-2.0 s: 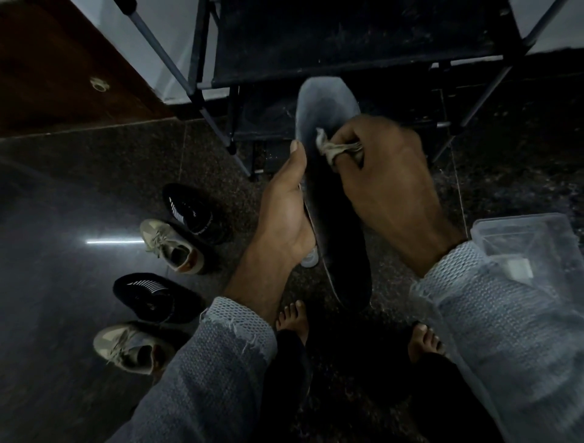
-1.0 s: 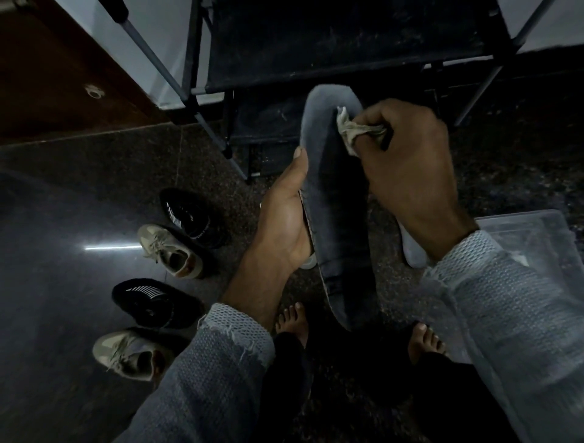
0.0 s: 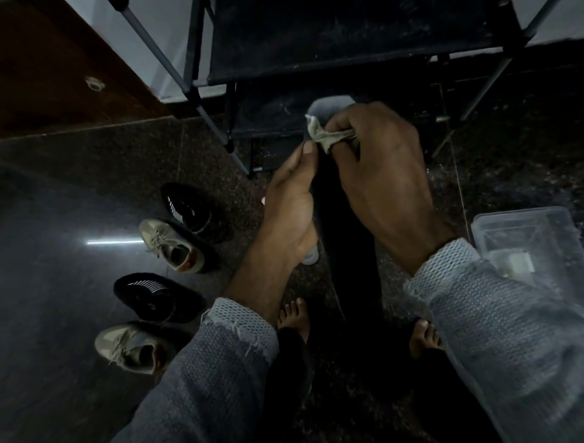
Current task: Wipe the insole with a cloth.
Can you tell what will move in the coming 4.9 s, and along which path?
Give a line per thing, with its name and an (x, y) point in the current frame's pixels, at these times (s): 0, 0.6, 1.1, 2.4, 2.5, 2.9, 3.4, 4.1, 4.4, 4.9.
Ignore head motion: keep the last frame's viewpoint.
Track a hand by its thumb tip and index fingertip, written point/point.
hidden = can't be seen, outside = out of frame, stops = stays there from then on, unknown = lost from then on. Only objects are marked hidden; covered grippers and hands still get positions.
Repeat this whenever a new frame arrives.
dark grey insole: (345, 224) (358, 223) (364, 233) (338, 198) (346, 192) (389, 161) (385, 161) (389, 176) (383, 200) (380, 217)
small crumpled white cloth: (323, 134) (367, 114) (361, 113) (363, 204) (367, 196) (411, 168) (415, 181) (409, 188) (399, 211) (396, 230)
left hand: (311, 152)/(334, 138) (330, 153)/(336, 145) (341, 165)/(347, 131) (304, 143)/(316, 125) (310, 141)/(328, 130) (354, 165)/(363, 165) (368, 176)/(370, 174) (374, 184)/(378, 188) (370, 208)/(371, 209) (368, 223)/(370, 223)
right hand: (339, 136)/(320, 131) (377, 115)/(369, 108) (373, 115)/(363, 108) (360, 205)/(357, 202) (364, 196)/(362, 193) (407, 166)/(403, 162) (413, 184)/(410, 179) (409, 191)/(406, 183) (398, 209)/(397, 207) (396, 230)/(392, 225)

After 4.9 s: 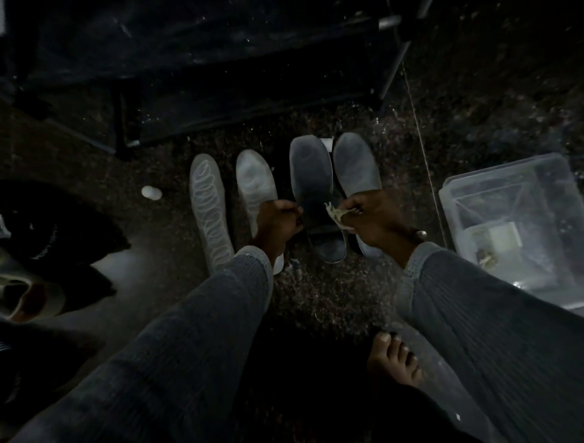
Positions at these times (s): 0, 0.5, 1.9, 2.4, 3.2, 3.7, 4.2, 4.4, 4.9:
dark grey insole: (315, 198) (325, 199) (196, 301) stops
light grey patterned insole: (258, 193) (258, 193) (258, 193) (258, 193) (148, 166) hidden hidden hidden hidden
small crumpled white cloth: (338, 216) (345, 220) (284, 229) (269, 238) (170, 157) hidden hidden hidden hidden
left hand: (300, 208)/(303, 208) (302, 211)/(305, 212) (245, 224)/(246, 232) (251, 241)/(248, 243) (145, 222)/(148, 227) unknown
right hand: (338, 216)/(332, 210) (346, 218)/(345, 216) (283, 227)/(283, 224) (263, 234)/(272, 239) (164, 158)/(164, 157) unknown

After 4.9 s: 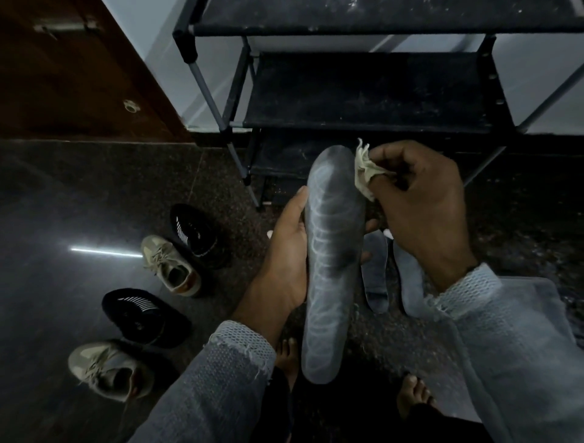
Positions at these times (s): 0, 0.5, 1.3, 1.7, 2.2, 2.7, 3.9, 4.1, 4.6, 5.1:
light grey patterned insole: (331, 262) (337, 261) (340, 270) (342, 269) (340, 268) (337, 262) (336, 264) (333, 262) (335, 260) (343, 264)
small crumpled white cloth: (367, 169) (340, 177) (338, 172) (349, 168) (356, 168) (336, 191) (346, 180) (335, 195) (361, 178) (381, 155)
left hand: (316, 188)/(355, 199) (323, 194)/(348, 199) (332, 201)/(356, 209) (334, 196)/(362, 199) (334, 193)/(374, 204) (326, 191)/(368, 199) (318, 190)/(363, 203) (314, 189)/(359, 201) (318, 186)/(364, 199) (330, 191)/(374, 205)
right hand: (368, 171)/(364, 157) (352, 175)/(339, 169) (346, 171)/(340, 160) (352, 169)/(347, 159) (358, 167)/(355, 159) (338, 190)/(333, 182) (349, 184)/(345, 173) (339, 195)/(333, 187) (369, 177)/(361, 170) (385, 154)/(385, 142)

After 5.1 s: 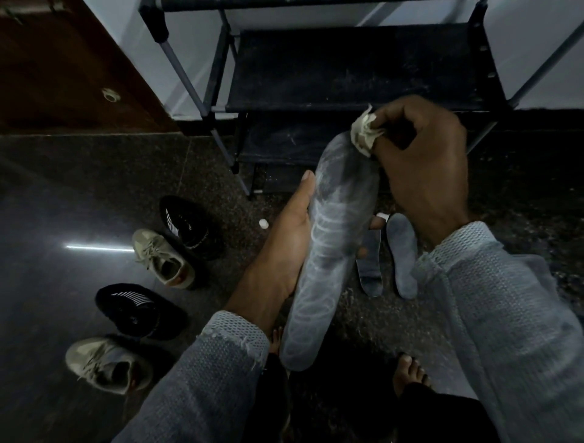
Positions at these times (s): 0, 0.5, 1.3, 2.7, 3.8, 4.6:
light grey patterned insole: (331, 249) (329, 247) (320, 241) (313, 239) (317, 244) (308, 243)
small crumpled white cloth: (365, 133) (368, 141) (347, 156) (319, 175) (310, 168) (299, 205)
left hand: (313, 175)/(360, 187) (309, 171)/(358, 185) (291, 168)/(351, 179) (285, 173)/(327, 175) (289, 171)/(335, 178) (265, 163)/(330, 177)
right hand: (369, 132)/(369, 119) (370, 140)/(370, 129) (352, 157)/(346, 150) (323, 175)/(315, 169) (309, 169)/(305, 156) (297, 204)/(286, 196)

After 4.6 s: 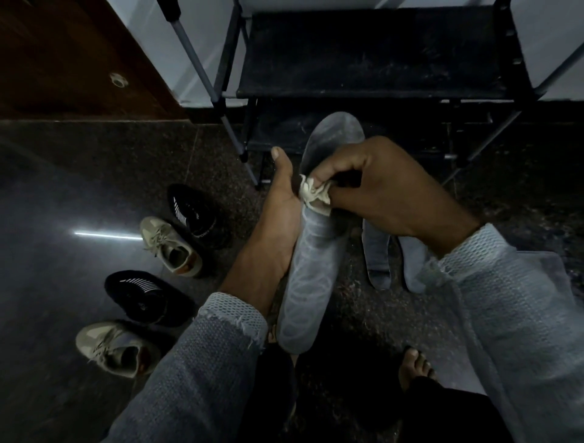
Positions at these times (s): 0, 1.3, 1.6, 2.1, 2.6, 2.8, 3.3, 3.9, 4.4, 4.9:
light grey patterned insole: (322, 233) (331, 232) (334, 233) (334, 235) (335, 235) (334, 235) (324, 225) (321, 226) (314, 221) (310, 213)
small crumpled white cloth: (315, 194) (360, 122) (370, 117) (379, 114) (376, 119) (352, 132) (354, 142) (340, 171) (329, 196) (321, 185)
left hand: (280, 149)/(347, 165) (316, 159)/(360, 171) (321, 160)/(366, 171) (325, 163)/(368, 175) (320, 159)/(366, 174) (317, 159)/(366, 171) (301, 151)/(352, 161) (286, 144)/(340, 160) (280, 149)/(331, 158) (276, 144)/(327, 149)
right hand: (313, 193)/(302, 184) (359, 119)/(355, 114) (366, 116)/(364, 112) (379, 115)/(375, 113) (378, 121)/(373, 119) (358, 134)/(351, 122) (363, 143)/(355, 135) (347, 168)/(336, 166) (330, 196)/(324, 195) (328, 183)/(314, 179)

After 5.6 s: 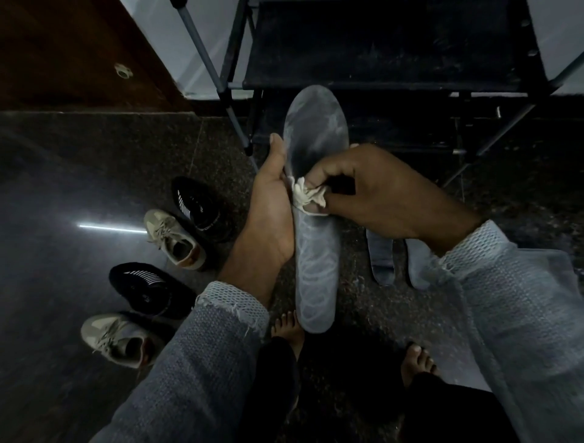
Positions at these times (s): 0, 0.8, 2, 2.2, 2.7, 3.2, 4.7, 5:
light grey patterned insole: (318, 217) (318, 220) (337, 216) (329, 216) (322, 215) (320, 208) (307, 204) (305, 202)
small crumpled white cloth: (308, 195) (300, 195) (364, 126) (336, 161) (327, 185) (323, 181) (317, 199) (324, 202)
left hand: (282, 138)/(336, 148) (284, 146)/(331, 149) (314, 148)/(364, 156) (305, 146)/(352, 151) (308, 154)/(344, 155) (291, 142)/(337, 147) (273, 140)/(327, 142) (267, 138)/(320, 141)
right hand: (309, 200)/(298, 194) (297, 199)/(290, 197) (374, 128)/(365, 119) (338, 163)/(330, 157) (327, 187)/(318, 183) (322, 183)/(315, 177) (322, 198)/(308, 191) (323, 201)/(312, 196)

